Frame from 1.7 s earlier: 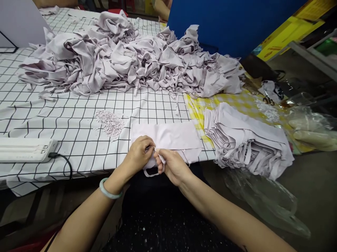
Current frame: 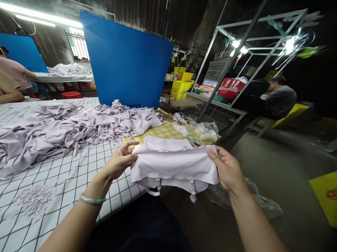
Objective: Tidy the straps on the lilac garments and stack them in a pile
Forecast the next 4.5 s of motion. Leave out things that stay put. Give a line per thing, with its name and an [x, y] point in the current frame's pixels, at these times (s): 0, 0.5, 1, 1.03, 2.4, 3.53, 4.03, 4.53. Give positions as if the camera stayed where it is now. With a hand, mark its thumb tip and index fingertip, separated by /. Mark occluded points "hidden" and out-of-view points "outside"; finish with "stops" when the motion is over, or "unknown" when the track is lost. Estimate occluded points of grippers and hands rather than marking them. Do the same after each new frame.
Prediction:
lilac garment with straps: [174, 167] [169, 145] [170, 148] stops
lilac garment with straps: hidden hidden hidden hidden [106, 154] [103, 208] [106, 176] [110, 175]
left hand: [140, 155]/[138, 143] [152, 138]/[149, 133] [159, 145]/[159, 139] [159, 145]/[159, 139] [62, 154]/[63, 158] [92, 227]/[95, 211] [85, 197]/[82, 188] [92, 186]/[83, 174]
right hand: [207, 149]/[206, 147] [186, 137]/[189, 138] [183, 143]/[180, 139] [182, 145]/[180, 140] [86, 113]/[96, 113] [99, 179]/[106, 175] [130, 172]/[130, 169] [132, 165]/[131, 166]

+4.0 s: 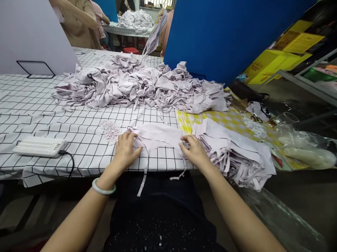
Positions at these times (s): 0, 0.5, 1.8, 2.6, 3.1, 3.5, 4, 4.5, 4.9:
lilac garment with straps: [158, 137] [160, 137] [168, 156] [169, 159] [156, 146] [154, 149] [162, 144] [165, 144] [166, 143]
left hand: [140, 144]/[138, 136] [144, 138]/[140, 125] [129, 145]/[124, 146] [135, 156]/[129, 157] [126, 138]/[125, 139] [127, 150]/[125, 148] [131, 131]/[131, 131] [148, 150]/[143, 134] [146, 140]/[145, 136]
right hand: [180, 144]/[180, 141] [181, 138]/[180, 138] [206, 147]/[215, 159] [201, 145]/[208, 156] [186, 148]/[189, 152] [183, 152]/[180, 143] [188, 134]/[184, 130] [187, 130]/[183, 129] [189, 127]/[187, 127]

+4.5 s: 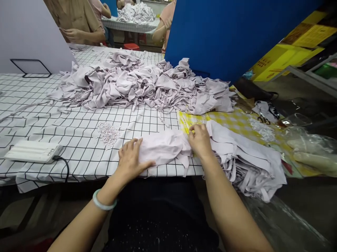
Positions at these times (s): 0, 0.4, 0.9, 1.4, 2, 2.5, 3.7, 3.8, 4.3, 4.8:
lilac garment with straps: [164, 148] [165, 146] [157, 145] [155, 150] [150, 149] [152, 152] [152, 152] [151, 150] [149, 147] [148, 145]
left hand: [147, 155]/[141, 138] [144, 144]/[144, 139] [137, 135]/[136, 128] [142, 153]/[141, 147] [177, 167]/[185, 168] [183, 176]/[187, 176] [176, 176]/[173, 180] [175, 175]/[173, 179] [164, 150]/[166, 153] [163, 149]/[165, 152]
right hand: [188, 133]/[184, 132] [191, 129]/[189, 129] [185, 136]/[180, 131] [177, 142]/[176, 137] [180, 186]/[177, 185] [238, 225]/[219, 216] [180, 179]/[178, 184] [179, 178]/[178, 181] [169, 155]/[171, 158] [170, 149]/[171, 151]

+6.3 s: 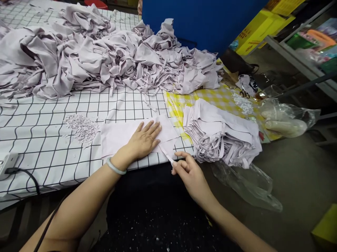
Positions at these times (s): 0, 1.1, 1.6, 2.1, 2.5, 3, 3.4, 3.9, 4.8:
lilac garment with straps: [138, 139] [132, 150] [120, 150] [128, 150] [136, 141] [136, 137] stops
left hand: [157, 138]/[160, 128] [122, 178]/[126, 177] [118, 178]/[123, 175] [113, 182]/[113, 186] [125, 152]/[130, 152] [124, 147]/[126, 149] stops
right hand: [172, 161]/[174, 156] [136, 213]/[129, 199] [109, 147]/[111, 153] [113, 188]/[119, 197] [131, 159]/[129, 165] [129, 148]/[126, 153] stops

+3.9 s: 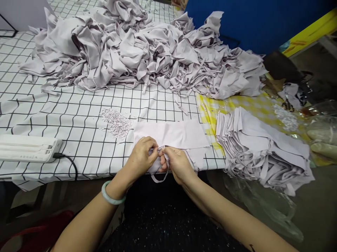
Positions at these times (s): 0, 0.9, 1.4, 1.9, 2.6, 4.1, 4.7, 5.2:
lilac garment with straps: [170, 139] [170, 138] [170, 138] [170, 138] [170, 137] hidden [286, 136] [273, 136]
left hand: [156, 148]/[158, 152] [156, 147]/[157, 151] [157, 147]/[158, 151] [157, 146]/[158, 151] [156, 147]/[157, 152] [260, 155]/[258, 126] [247, 109]/[248, 99] [252, 131]/[250, 115]
right hand: [162, 151]/[160, 155] [164, 149]/[161, 154] [164, 149]/[161, 153] [163, 149]/[160, 154] [160, 149]/[159, 156] outside [321, 143]/[320, 140] [287, 143]/[280, 134]

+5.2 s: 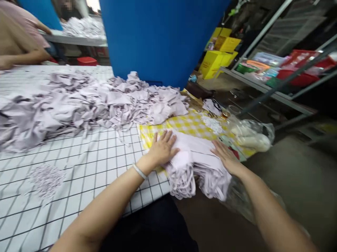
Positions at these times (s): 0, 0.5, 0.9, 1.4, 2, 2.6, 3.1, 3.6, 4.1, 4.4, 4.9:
lilac garment with straps: hidden hidden [78, 173] [74, 216] [116, 189] [113, 193] [114, 202] [113, 205] [119, 195] [112, 198] [117, 195]
left hand: [177, 151]/[175, 138] [111, 166]/[115, 152] [77, 150]/[89, 146] outside/[105, 217] [84, 191]/[87, 193] [74, 207]/[85, 190] [58, 225]/[69, 201] [81, 204]/[82, 205] [84, 198]/[85, 186] [77, 214]/[83, 212] [80, 191]/[84, 177]
right hand: [213, 150]/[209, 143] [120, 125]/[119, 123] outside/[82, 249] [105, 188]/[102, 185] [137, 171]/[139, 171] [151, 177]/[146, 184] [157, 182]/[147, 173] [140, 181]/[138, 181] [131, 151]/[127, 151] [138, 187]/[134, 185] [139, 164]/[142, 161]

